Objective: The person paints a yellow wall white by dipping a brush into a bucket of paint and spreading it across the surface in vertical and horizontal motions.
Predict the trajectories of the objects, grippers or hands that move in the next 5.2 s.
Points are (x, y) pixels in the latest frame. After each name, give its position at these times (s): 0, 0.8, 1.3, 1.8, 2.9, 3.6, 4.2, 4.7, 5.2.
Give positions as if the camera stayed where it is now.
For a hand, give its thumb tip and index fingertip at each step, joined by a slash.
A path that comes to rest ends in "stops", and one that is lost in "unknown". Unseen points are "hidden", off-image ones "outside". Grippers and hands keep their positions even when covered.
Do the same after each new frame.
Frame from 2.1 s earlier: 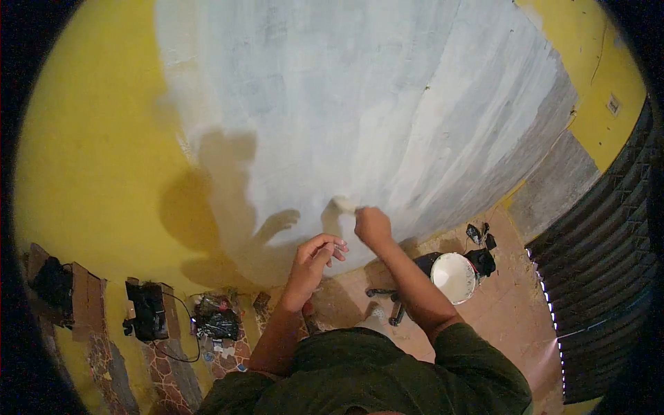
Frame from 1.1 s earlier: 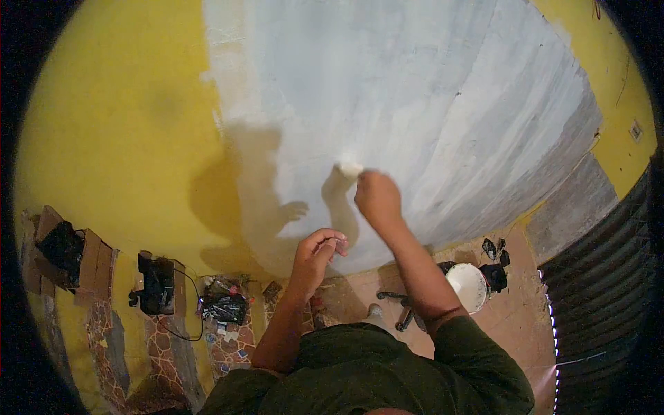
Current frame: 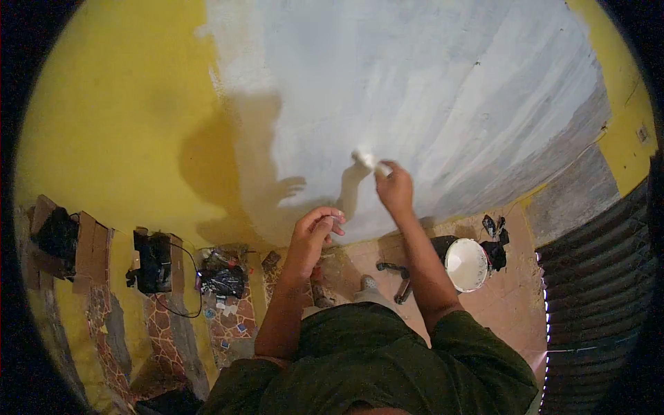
paintbrush coated in white paint: (367, 161) (355, 203) (389, 121) (373, 177) (384, 192) (452, 127) (420, 172) (506, 86) (418, 168)
left hand: (329, 219)/(339, 216) (346, 246)/(352, 241) (336, 241)/(341, 234) (355, 240)/(362, 236) (384, 238)/(386, 238) (414, 211)/(414, 211) (435, 188)/(434, 185) (449, 175)/(449, 172) (441, 185)/(443, 183)
right hand: (381, 170)/(381, 166) (360, 217)/(361, 209) (403, 126)/(387, 141) (374, 185)/(367, 201) (387, 197)/(384, 208) (459, 139)/(454, 160) (425, 182)/(425, 189) (515, 106)/(503, 103) (421, 192)/(422, 177)

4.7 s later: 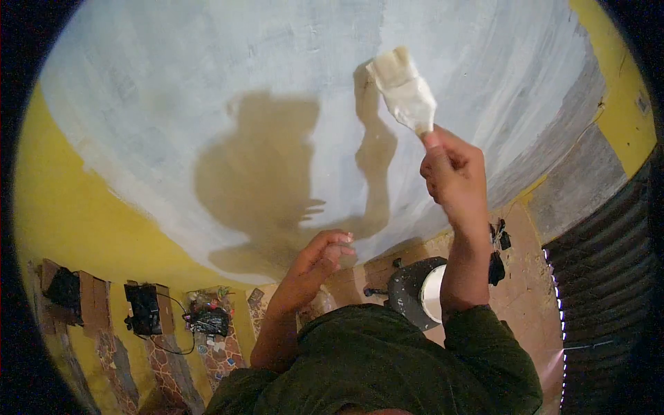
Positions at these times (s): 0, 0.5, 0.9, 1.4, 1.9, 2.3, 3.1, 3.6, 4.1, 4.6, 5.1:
paintbrush coated in white paint: (411, 104) (355, 212) (346, 160) (327, 73) (309, 219) (241, 86) (184, 148) (247, 217) (272, 261) (187, 231) (237, 239)
left hand: (337, 253)/(347, 242) (325, 267)/(338, 258) (312, 279)/(328, 268) (310, 302)/(327, 290) (280, 319)/(297, 306) (249, 319)/(257, 301) (239, 324)/(252, 303) (233, 310)/(238, 294) (243, 315)/(250, 303) (224, 327)/(226, 315) (229, 327)/(232, 315)
right hand: (429, 135)/(413, 133) (361, 240)/(361, 221) (368, 170)/(372, 145) (345, 121)/(352, 116) (322, 230)/(323, 227) (251, 139)/(269, 136) (200, 172)/(215, 173) (258, 243)/(257, 232) (274, 272)/(278, 268) (191, 226)/(190, 245) (235, 250)/(242, 263)

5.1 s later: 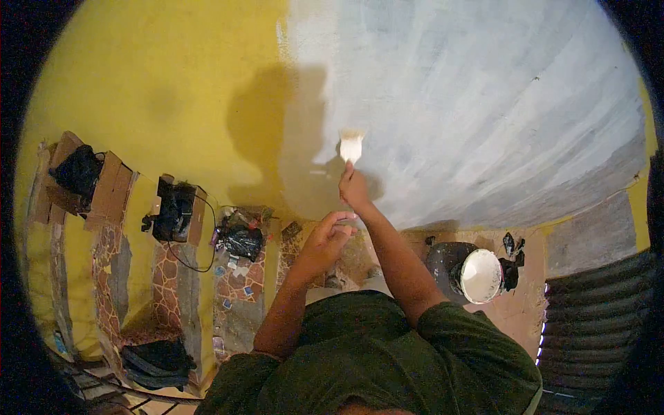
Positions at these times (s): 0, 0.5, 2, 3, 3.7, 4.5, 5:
paintbrush coated in white paint: (351, 151) (409, 109) (431, 148) (401, 164) (457, 53) (525, 16) (407, 226)
left hand: (348, 230)/(353, 218) (361, 235)/(367, 224) (381, 233)/(385, 226) (387, 238)/(392, 236) (383, 222)/(390, 211) (394, 229)/(404, 217) (420, 228)/(427, 219)
right hand: (348, 161)/(342, 177) (416, 114)/(407, 139) (434, 156)/(433, 170) (401, 171)/(403, 175) (470, 88)/(471, 78) (540, 51)/(536, 50) (414, 234)/(418, 237)

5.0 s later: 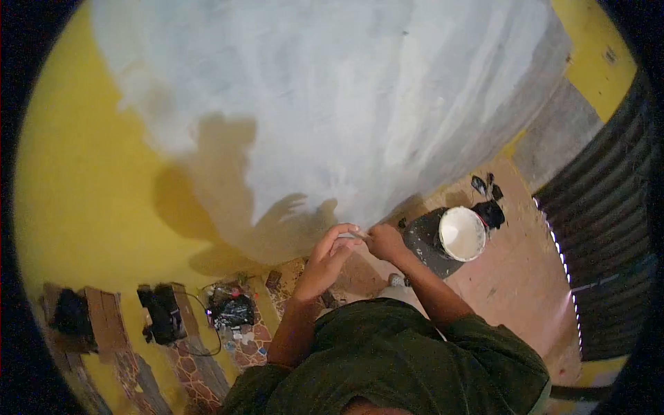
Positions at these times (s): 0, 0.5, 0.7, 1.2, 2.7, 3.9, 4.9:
paintbrush coated in white paint: (356, 234) (437, 255) (451, 247) (462, 240) (476, 247) (477, 196) (453, 145)
left hand: (350, 244)/(356, 231) (454, 243)/(456, 241) (463, 240)/(464, 239) (480, 224)/(479, 223) (482, 227)/(478, 227) (485, 228)/(480, 225) (450, 194)/(445, 187)
right hand: (366, 239)/(371, 239) (444, 262)/(439, 268) (458, 255)/(454, 260) (465, 244)/(465, 245) (483, 256)/(482, 247) (489, 215)/(480, 211) (461, 165)/(458, 160)

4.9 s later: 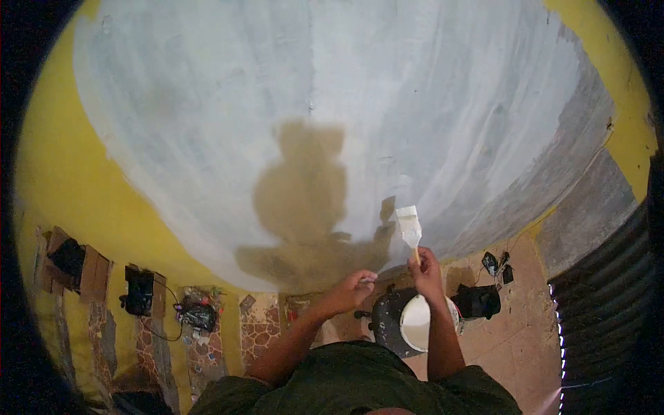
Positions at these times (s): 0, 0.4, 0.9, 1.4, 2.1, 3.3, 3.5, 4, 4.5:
paintbrush coated in white paint: (411, 231) (398, 83) outside (302, 56) outside (298, 103) (278, 86) outside (300, 153)
left hand: (373, 289)/(375, 279) (246, 194)/(256, 173) (142, 156)/(147, 130) (156, 167)/(158, 144) (165, 179)/(169, 154) (162, 200)/(164, 176) (161, 190)/(165, 169) (148, 204)/(152, 182) (149, 204)/(157, 172)
right hand: (413, 257)/(413, 251) (416, 127)/(419, 119) outside (329, 55)/(335, 44) (324, 38)/(319, 22) (318, 123)/(321, 110) (302, 87)/(306, 82) outside (315, 184)/(314, 166)

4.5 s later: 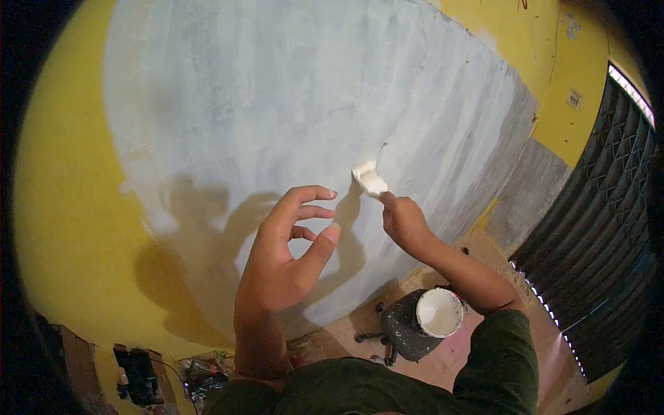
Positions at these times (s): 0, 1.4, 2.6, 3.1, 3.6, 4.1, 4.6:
paintbrush coated in white paint: (372, 184) (424, 77) (402, 39) (396, 82) (367, 57) (353, 173) (344, 78)
left hand: (334, 232)/(331, 195) (403, 236)/(405, 207) (376, 251)/(380, 218) (375, 267)/(381, 232) (346, 267)/(348, 234) (339, 277)/(339, 240) (310, 275)/(312, 243)
right hand: (392, 206)/(387, 193) (446, 83)/(444, 76) (422, 63)/(421, 57) (420, 89)/(418, 82) (383, 95)/(382, 83) (384, 178)/(382, 171) (372, 114)/(367, 99)

